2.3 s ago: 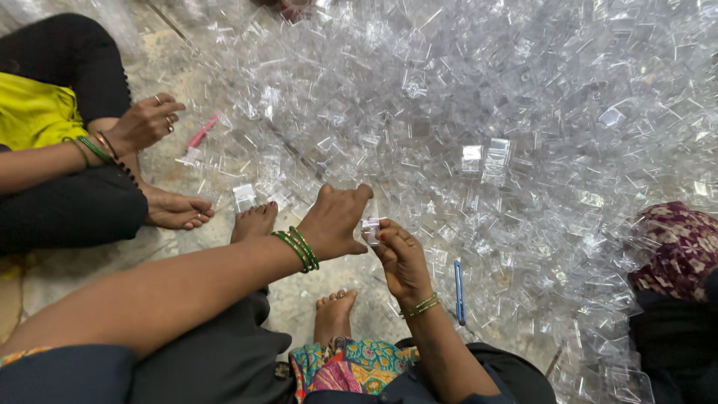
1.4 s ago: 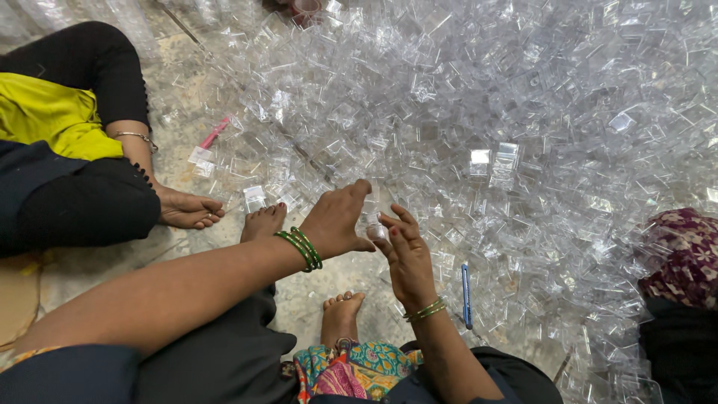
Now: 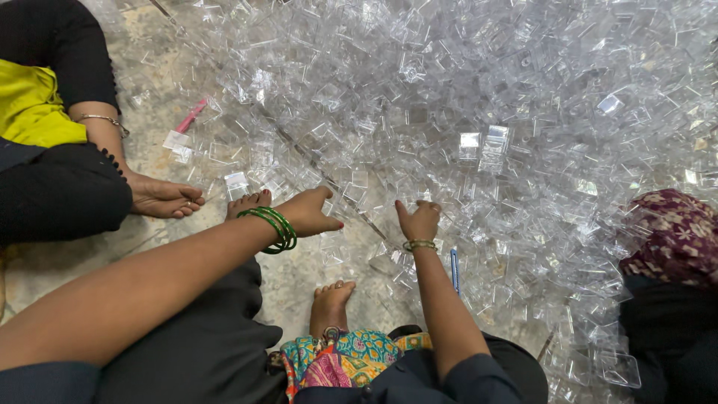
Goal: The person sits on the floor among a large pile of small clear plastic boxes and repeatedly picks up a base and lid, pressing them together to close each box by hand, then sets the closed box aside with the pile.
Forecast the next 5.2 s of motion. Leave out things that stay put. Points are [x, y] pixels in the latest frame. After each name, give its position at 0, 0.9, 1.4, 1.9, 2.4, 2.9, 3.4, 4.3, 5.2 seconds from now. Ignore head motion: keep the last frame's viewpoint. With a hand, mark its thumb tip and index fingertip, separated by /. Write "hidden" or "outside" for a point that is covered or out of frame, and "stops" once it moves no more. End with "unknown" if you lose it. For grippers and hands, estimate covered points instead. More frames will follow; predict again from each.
small clear plastic box: [416, 205] [382, 234] [373, 232] [368, 230] [370, 218] [368, 215] [389, 227] hidden hidden
small clear plastic box: hidden hidden hidden hidden hidden hidden hidden [381, 241] [382, 213]
left hand: [339, 226]/[326, 192] [377, 253]/[387, 219] [369, 252]/[382, 218] [371, 247]/[364, 226] [373, 241]/[360, 210] [371, 244]/[374, 204] [363, 234]/[359, 164] [356, 192]/[348, 162] [382, 243]/[388, 188]
right hand: [396, 202]/[419, 201] [397, 247]/[404, 235] [388, 246]/[396, 238] [392, 239]/[397, 234] [395, 224]/[393, 222] [411, 217]/[410, 216] [379, 243]/[390, 199] [375, 266]/[378, 223] [406, 216]/[390, 198]

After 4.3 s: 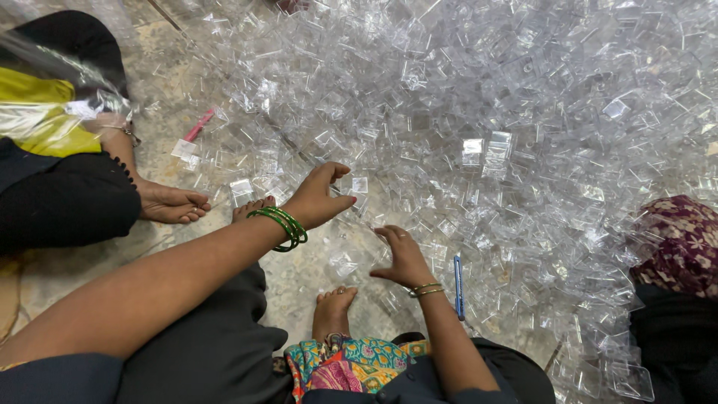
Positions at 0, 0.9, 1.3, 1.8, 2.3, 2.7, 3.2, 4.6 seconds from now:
small clear plastic box: [380, 249] [376, 221] [371, 213] [374, 217] [381, 218] [391, 223] [509, 336] outside
left hand: [352, 201]/[345, 171] [376, 252]/[383, 196] [374, 240]/[368, 189] [375, 244]/[385, 193] [382, 248]/[377, 196] [387, 250]/[382, 201] [427, 323]/[450, 245] [438, 284]/[445, 225]
right hand: [375, 274]/[377, 231] [400, 225]/[386, 206] [394, 228]/[386, 224] [395, 228]/[389, 227] [394, 229]/[385, 235] [403, 244]/[408, 201] [479, 343]/[531, 304] outside

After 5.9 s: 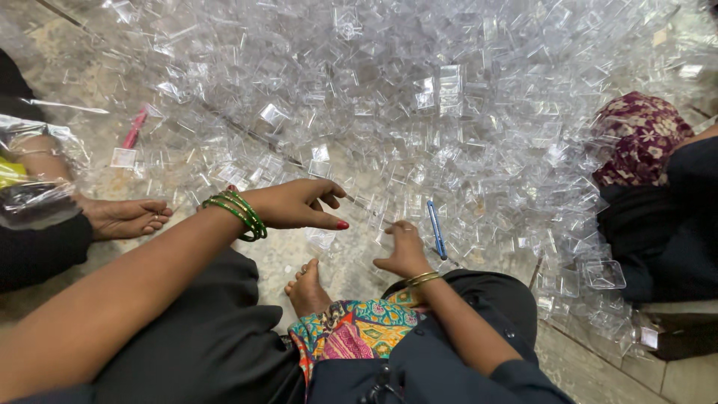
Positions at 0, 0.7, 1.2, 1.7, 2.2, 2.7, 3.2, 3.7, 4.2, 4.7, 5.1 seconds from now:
small clear plastic box: [381, 236] [387, 175] [384, 225] [360, 201] [347, 196] [331, 199] [334, 197] [351, 192] [385, 199] [338, 213] [315, 237]
left hand: [342, 228]/[341, 195] [364, 207]/[373, 158] [373, 228]/[404, 172] [351, 217]/[363, 171] [340, 212]/[356, 166] [332, 220]/[350, 176] [331, 214]/[341, 172] [354, 210]/[366, 171] [364, 204]/[348, 160] [359, 196]/[335, 153] [347, 200]/[328, 159]
right hand: [379, 261]/[390, 231] [408, 201]/[413, 162] [416, 223]/[372, 219] [400, 195]/[375, 190] [380, 206]/[377, 206] [367, 215]/[365, 216] [376, 200]/[374, 197] [382, 194]/[379, 199] [394, 205]/[409, 173] [329, 223]/[348, 197] [314, 253]/[322, 225]

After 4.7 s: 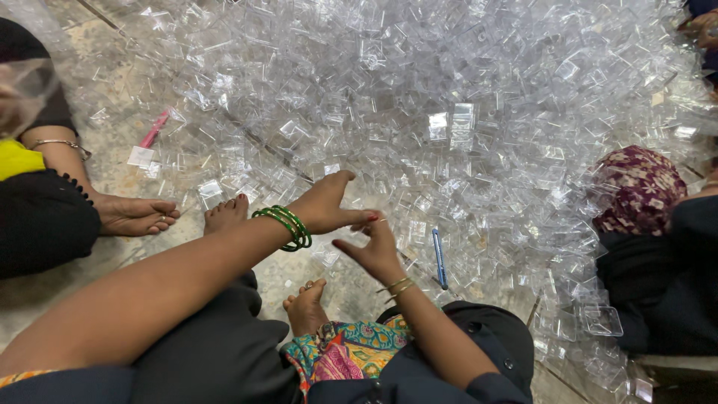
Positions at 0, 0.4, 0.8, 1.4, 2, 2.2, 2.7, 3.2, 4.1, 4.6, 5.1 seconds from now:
small clear plastic box: [350, 236] [323, 257] [325, 253] [325, 253] [325, 253] [325, 253] [325, 253] [325, 253] [325, 253] hidden hidden
small clear plastic box: hidden hidden hidden [386, 249] [398, 219] [400, 224] [400, 231] [390, 229] [379, 213] [325, 242] [321, 250]
left hand: [370, 220]/[349, 176] [358, 223]/[341, 181] [358, 222]/[344, 181] [357, 224]/[344, 190] [389, 207]/[386, 235] [385, 216]/[376, 229] [387, 229]/[386, 231] [391, 222]/[371, 235] [354, 175]/[352, 195] [335, 169]/[337, 189] [365, 154]/[361, 170]
right hand: [336, 244]/[357, 220] [317, 272]/[328, 245] [381, 262]/[392, 235] [374, 263]/[385, 241] [378, 232]/[404, 211] [387, 237]/[393, 216] [380, 242]/[389, 225] [370, 244]/[386, 219] [375, 230]/[399, 196] [314, 258]/[328, 218] [350, 241]/[371, 210]

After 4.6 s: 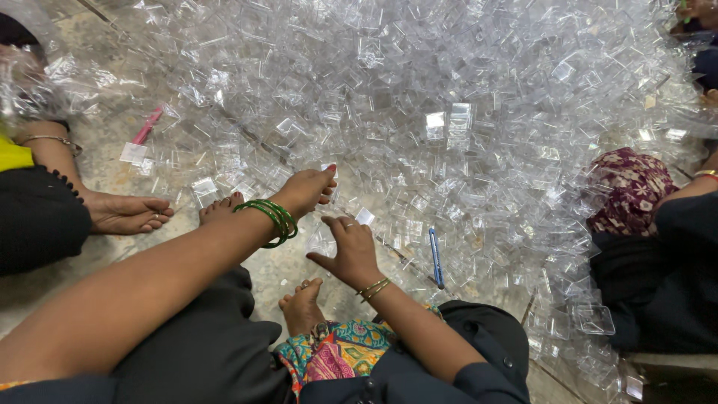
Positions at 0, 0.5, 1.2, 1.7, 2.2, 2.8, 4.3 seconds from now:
small clear plastic box: hidden hidden hidden [351, 249] [382, 234] [406, 235] [399, 237]
left hand: [332, 167]/[334, 187] [363, 153]/[358, 169] [372, 188]/[366, 198] [361, 189]/[358, 193] [370, 189]/[355, 183] [435, 232]/[405, 208] [426, 242]/[395, 215]
right hand: [310, 257]/[325, 217] [347, 240]/[368, 209] [350, 272]/[354, 245] [348, 277]/[352, 262] [375, 255]/[386, 246] [399, 251]/[399, 239] [391, 240]/[390, 234]

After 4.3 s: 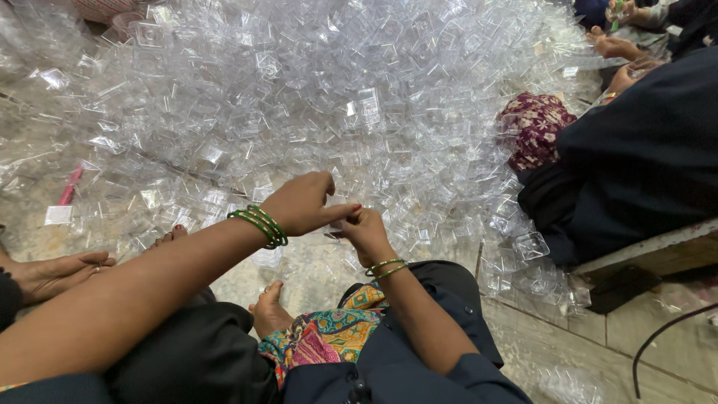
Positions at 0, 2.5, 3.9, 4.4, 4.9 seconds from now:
small clear plastic box: [337, 217] hidden [298, 185] [313, 196] [303, 192]
right hand: [334, 223]/[333, 219] [329, 225]/[327, 219] [324, 199]/[324, 181] [325, 199]/[326, 192] [340, 196]/[332, 202]

